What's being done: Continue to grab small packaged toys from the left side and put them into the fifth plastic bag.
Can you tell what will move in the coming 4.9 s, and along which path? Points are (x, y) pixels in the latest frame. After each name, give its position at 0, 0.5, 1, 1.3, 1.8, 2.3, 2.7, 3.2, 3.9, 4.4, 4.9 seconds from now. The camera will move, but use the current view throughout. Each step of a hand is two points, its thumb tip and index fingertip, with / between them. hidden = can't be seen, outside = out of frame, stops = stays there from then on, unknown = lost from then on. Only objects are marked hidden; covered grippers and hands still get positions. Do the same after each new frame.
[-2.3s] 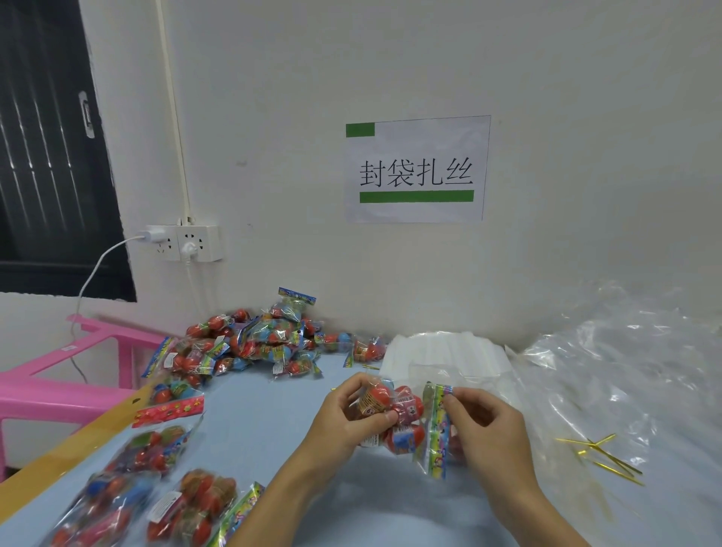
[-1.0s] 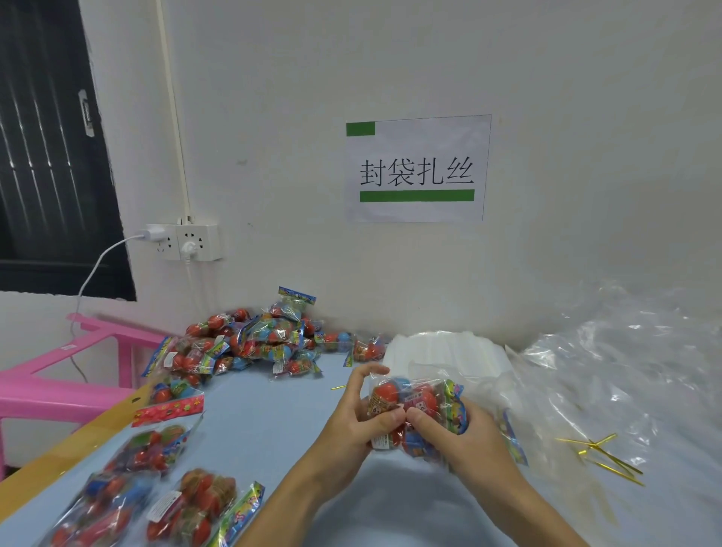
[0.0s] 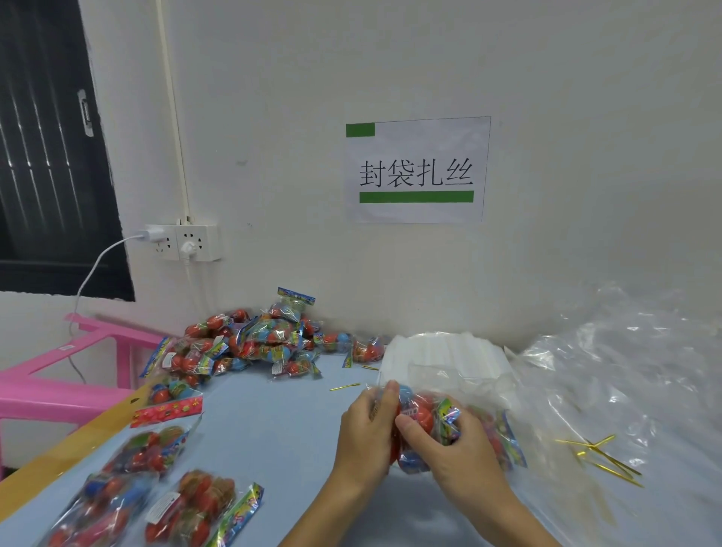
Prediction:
small packet of colorful toys: (419, 424) (483, 365) (534, 367) (510, 387) (485, 415) (489, 410) (467, 421) (457, 431) (439, 422) (425, 415) (419, 404)
clear plastic bag of toy packets: (492, 431) (492, 431) (430, 426) (390, 423) (403, 406) (404, 403) (408, 407) (417, 412) (419, 409) (430, 429) (424, 426)
left hand: (394, 378)/(403, 407) (410, 406)/(399, 367) (364, 383)/(370, 386) (318, 365)/(293, 345) (433, 400)/(407, 386) (460, 416)/(446, 415) (440, 397)/(442, 373) (442, 390)/(452, 383) (462, 411)/(473, 407) (429, 394)/(438, 379) (362, 360)/(368, 346)
right hand: (395, 422)/(405, 402) (489, 361)/(477, 358) (542, 345)/(532, 361) (513, 367)/(507, 382) (472, 409)/(486, 402) (467, 392)/(478, 415) (445, 401)/(452, 421) (444, 395)/(427, 412) (430, 419)/(415, 420) (418, 403)/(419, 437) (434, 403)/(428, 424)

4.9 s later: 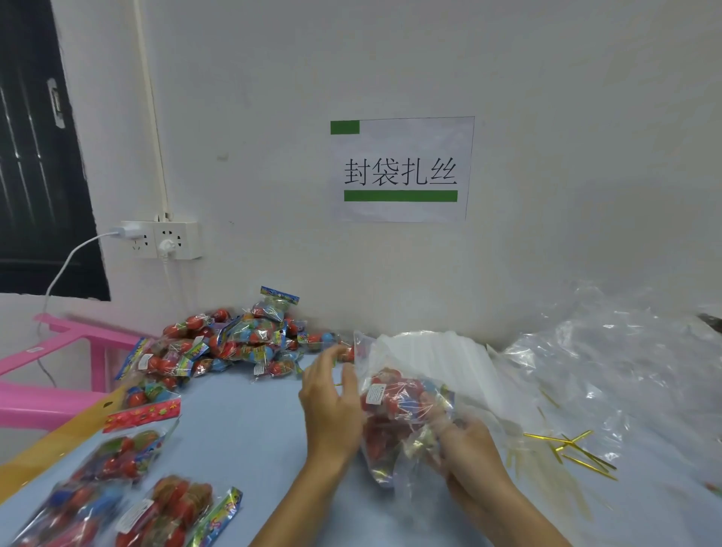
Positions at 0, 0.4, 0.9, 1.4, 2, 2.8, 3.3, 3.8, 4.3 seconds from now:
small packet of colorful toys: (402, 404) (398, 403) (394, 404) (390, 391) (377, 383) (350, 374) (347, 373) hidden hidden
clear plastic bag of toy packets: (400, 429) (399, 430) (398, 432) (396, 426) (389, 410) (370, 398) (363, 393) (385, 397) (387, 406)
left hand: (345, 360)/(351, 345) (347, 385)/(362, 397) (348, 370)/(366, 382) (338, 377)/(355, 384) (371, 371)/(375, 349) (340, 358)/(348, 351) (319, 358)/(327, 353) (342, 365)/(354, 376) (351, 367)/(345, 353)
right hand: (417, 402)/(410, 424) (413, 397)/(403, 426) (400, 405)/(394, 419) (396, 394)/(389, 412) (380, 365)/(366, 372) (388, 383)/(386, 386) (461, 377)/(443, 363) (424, 411)/(417, 410) (424, 397)/(423, 383)

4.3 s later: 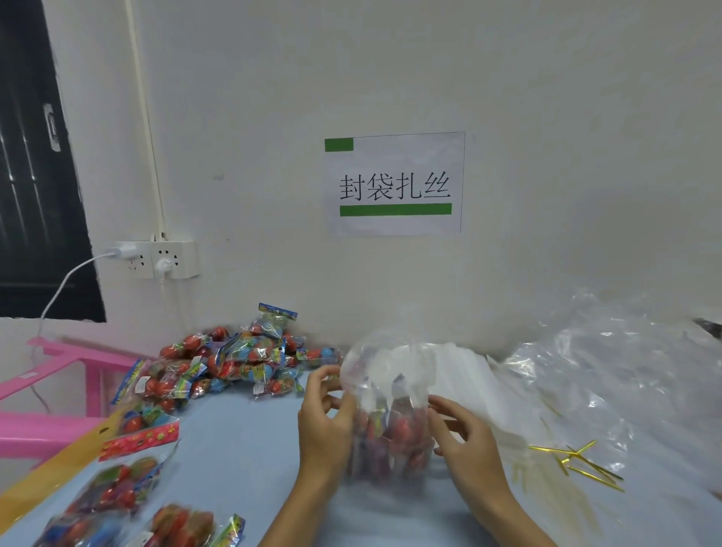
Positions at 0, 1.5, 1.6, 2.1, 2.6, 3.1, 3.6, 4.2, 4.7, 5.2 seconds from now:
clear plastic bag of toy packets: (390, 423) (406, 392) (405, 392) (404, 391) (397, 407) (407, 416) (410, 412) (404, 413) (404, 417) (404, 429)
left hand: (352, 384)/(346, 370) (381, 349)/(384, 341) (382, 344)/(393, 338) (375, 335)/(369, 308) (365, 332)/(364, 327) (376, 338)/(368, 338) (413, 340)/(399, 336) (377, 335)/(367, 334) (380, 323)/(364, 353) (379, 333)/(395, 314)
right hand: (427, 413)/(425, 398) (439, 371)/(433, 367) (428, 363)/(421, 357) (449, 333)/(448, 340) (443, 344)/(443, 351) (449, 354)/(449, 359) (428, 346)/(401, 344) (456, 329)/(435, 342) (409, 327)/(409, 353) (413, 366)/(411, 389)

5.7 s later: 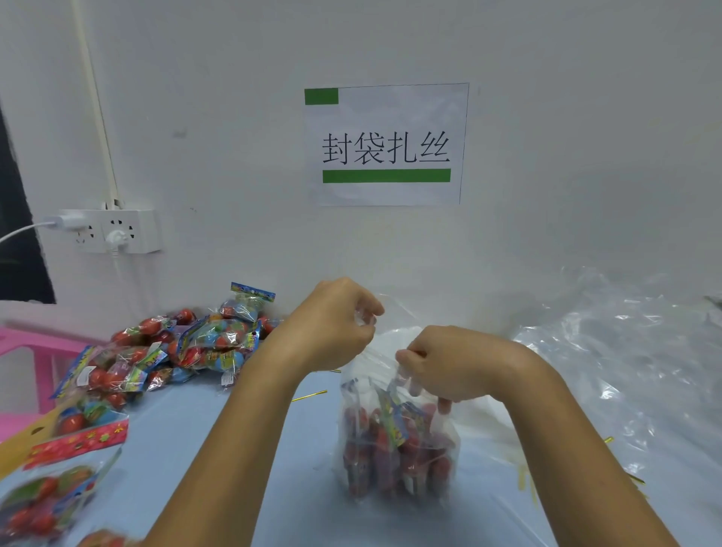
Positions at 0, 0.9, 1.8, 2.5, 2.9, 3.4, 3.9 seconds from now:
left hand: (368, 316)/(384, 307) (361, 339)/(391, 313) (355, 333)/(381, 312) (362, 332)/(388, 316) (352, 329)/(376, 315) (351, 329)/(373, 312) (336, 308)/(363, 303)
right hand: (401, 351)/(412, 389) (404, 374)/(410, 401) (405, 378)/(396, 396) (406, 390)/(394, 416) (399, 382)/(413, 397) (381, 382)/(326, 396) (412, 329)/(372, 342)

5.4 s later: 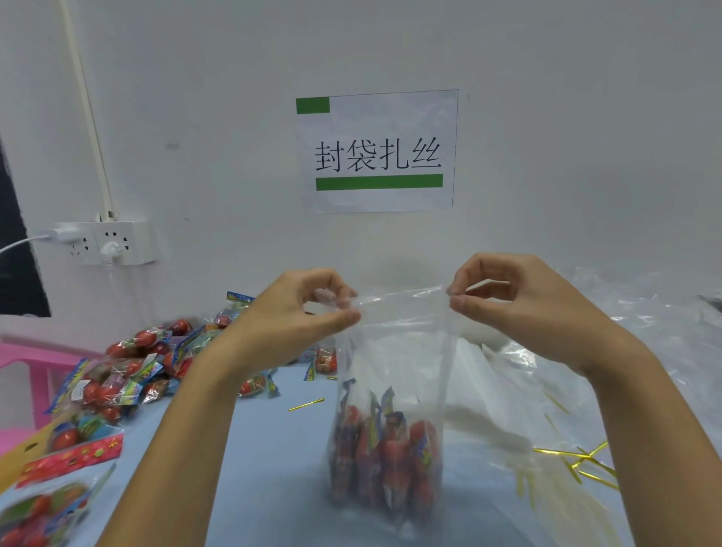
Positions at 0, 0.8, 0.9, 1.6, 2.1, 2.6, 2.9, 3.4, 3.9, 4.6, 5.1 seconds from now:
clear plastic bag of toy packets: (389, 420) (388, 415) (387, 415) (401, 430) (380, 387) (362, 403) (362, 418) (353, 419) (370, 422) (393, 439) (375, 436)
left hand: (367, 311)/(350, 314) (377, 285)/(362, 285) (385, 290)/(371, 264) (451, 392)/(452, 317) (373, 302)/(379, 315) (370, 308)/(362, 330) (382, 311)/(380, 317) (381, 287)/(401, 303) (397, 294)/(406, 313) (406, 299)/(421, 317) (406, 296)/(419, 315)
right hand: (445, 298)/(455, 301) (419, 347)/(417, 311) (415, 331)/(417, 326) (414, 324)/(395, 320) (385, 329)/(390, 302) (322, 402)/(328, 369) (330, 402)/(333, 391) (308, 399)/(311, 367) (341, 397)/(342, 391) (330, 402)/(327, 393) (339, 389)/(323, 404)

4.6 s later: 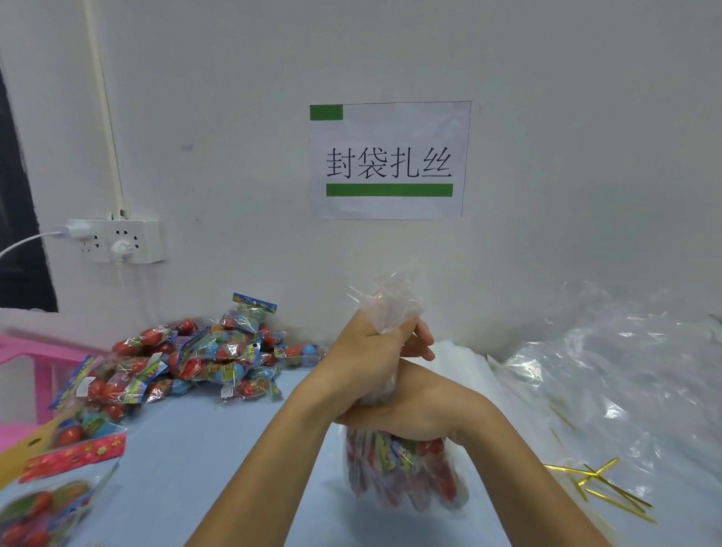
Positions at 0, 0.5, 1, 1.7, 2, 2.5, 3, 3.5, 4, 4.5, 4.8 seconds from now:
clear plastic bag of toy packets: (400, 449) (382, 445) (426, 369) (399, 368) (382, 379) (433, 339) (400, 351) (397, 360) (435, 341) (409, 359) (406, 369)
left hand: (417, 307)/(431, 327) (417, 305)/(429, 324) (386, 281)/(376, 272) unknown
right hand: (337, 409)/(334, 400) (346, 396)/(331, 411) (433, 309)/(413, 311) (407, 296)/(385, 307) (404, 302)/(377, 320) (475, 299)/(448, 309) (426, 282)/(397, 299) (418, 272)/(379, 300) (480, 283)/(439, 293) (430, 272)/(389, 275) (427, 280)/(387, 306)

